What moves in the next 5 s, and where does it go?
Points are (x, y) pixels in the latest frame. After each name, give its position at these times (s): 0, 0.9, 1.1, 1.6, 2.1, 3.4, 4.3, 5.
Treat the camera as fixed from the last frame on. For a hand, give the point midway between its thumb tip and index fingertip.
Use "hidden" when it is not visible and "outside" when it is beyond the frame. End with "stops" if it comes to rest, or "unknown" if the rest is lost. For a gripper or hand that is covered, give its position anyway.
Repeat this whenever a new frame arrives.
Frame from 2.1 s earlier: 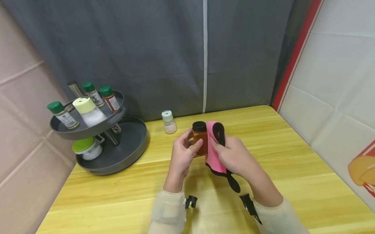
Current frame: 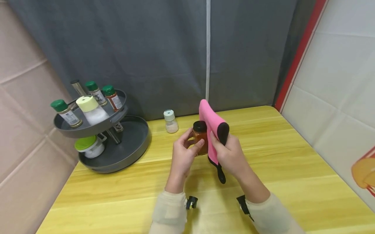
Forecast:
orange spice jar with black lid: (201, 138) (203, 139) (202, 136) (203, 136) (198, 135) (196, 130) (193, 130) (189, 129)
pink cloth with black trim: (214, 130) (216, 125) (215, 135) (218, 136) (212, 151) (219, 145) (219, 149) (214, 149)
left hand: (200, 133) (204, 134) (202, 130) (203, 131) (197, 130) (192, 127) (187, 127) (184, 126)
right hand: (208, 133) (211, 127) (210, 135) (213, 130) (206, 143) (222, 135) (220, 136) (215, 141)

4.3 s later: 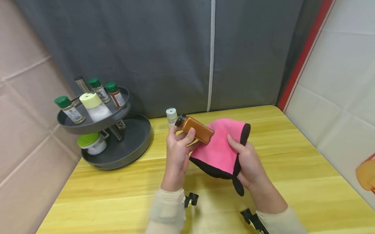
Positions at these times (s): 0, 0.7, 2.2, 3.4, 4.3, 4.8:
orange spice jar with black lid: (196, 129) (192, 128) (191, 125) (187, 129) (176, 133) (168, 133)
pink cloth with black trim: (221, 148) (217, 148) (212, 140) (212, 149) (228, 142) (230, 146)
left hand: (190, 125) (187, 124) (187, 123) (183, 125) (175, 133) (164, 133)
right hand: (223, 135) (218, 140) (210, 158) (211, 150) (237, 130) (240, 135)

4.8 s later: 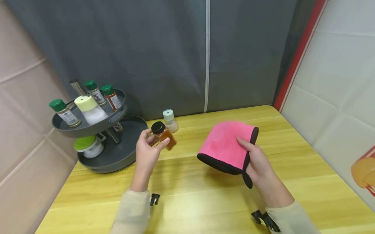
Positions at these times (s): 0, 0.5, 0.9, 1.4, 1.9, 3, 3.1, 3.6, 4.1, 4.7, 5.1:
orange spice jar with black lid: (164, 135) (137, 121) (137, 126) (135, 125) stops
pink cloth with black trim: (227, 147) (222, 150) (220, 151) (217, 150) (220, 151) (221, 139) (220, 134) (192, 132) (193, 137) (195, 139) (194, 135)
clear shaker with pale blue cap: (171, 121) (171, 121) (171, 121) (171, 121) (171, 118) (177, 117) (181, 122) (185, 148) (187, 155) hidden hidden
left hand: (161, 134) (135, 122) (131, 121) (133, 116) (169, 117) (180, 125) (184, 130) (190, 150) (194, 158) (193, 157) (194, 154)
right hand: (237, 135) (230, 139) (227, 141) (225, 139) (227, 141) (222, 133) (221, 129) (197, 143) (197, 147) (200, 148) (199, 145)

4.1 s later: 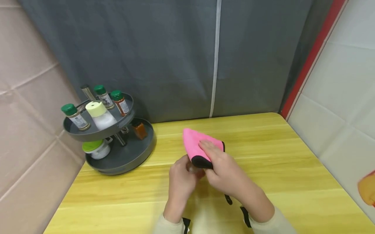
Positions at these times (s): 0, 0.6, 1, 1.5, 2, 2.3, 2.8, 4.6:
pink cloth with black trim: (199, 146) (201, 148) (200, 144) (204, 145) (203, 151) (202, 145) (205, 153) hidden
clear shaker with pale blue cap: (194, 168) hidden hidden hidden hidden (201, 162) hidden (194, 150)
left hand: (199, 165) (198, 164) (199, 162) (205, 165) (196, 164) (207, 164) (198, 164) (200, 151)
right hand: (203, 156) (206, 157) (204, 153) (203, 150) (209, 158) (208, 149) (211, 160) unknown

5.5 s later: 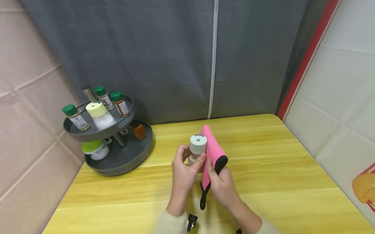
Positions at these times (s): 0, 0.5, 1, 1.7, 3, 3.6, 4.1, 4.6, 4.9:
pink cloth with black trim: (212, 155) (217, 149) (211, 155) (216, 148) (214, 158) (220, 146) (213, 166) (219, 144) (217, 147)
clear shaker with pale blue cap: (197, 150) (203, 152) (197, 151) (201, 154) (200, 150) (204, 153) (198, 148) (205, 151) (202, 147)
right hand: (205, 159) (212, 151) (204, 159) (209, 154) (205, 171) (212, 152) (206, 167) (210, 153) (208, 164)

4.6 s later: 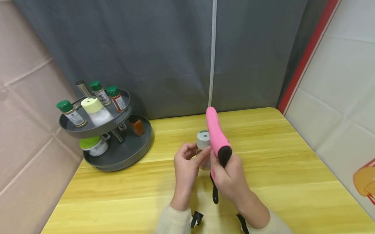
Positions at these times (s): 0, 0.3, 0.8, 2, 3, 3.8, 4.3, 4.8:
pink cloth with black trim: (218, 140) (216, 143) (215, 163) (220, 150) (219, 152) (216, 163) (217, 141) (213, 161)
left hand: (205, 148) (203, 145) (202, 143) (204, 149) (204, 147) (200, 145) (205, 147) (198, 144)
right hand: (209, 149) (207, 161) (209, 158) (215, 147) (213, 147) (209, 159) (211, 145) (205, 165)

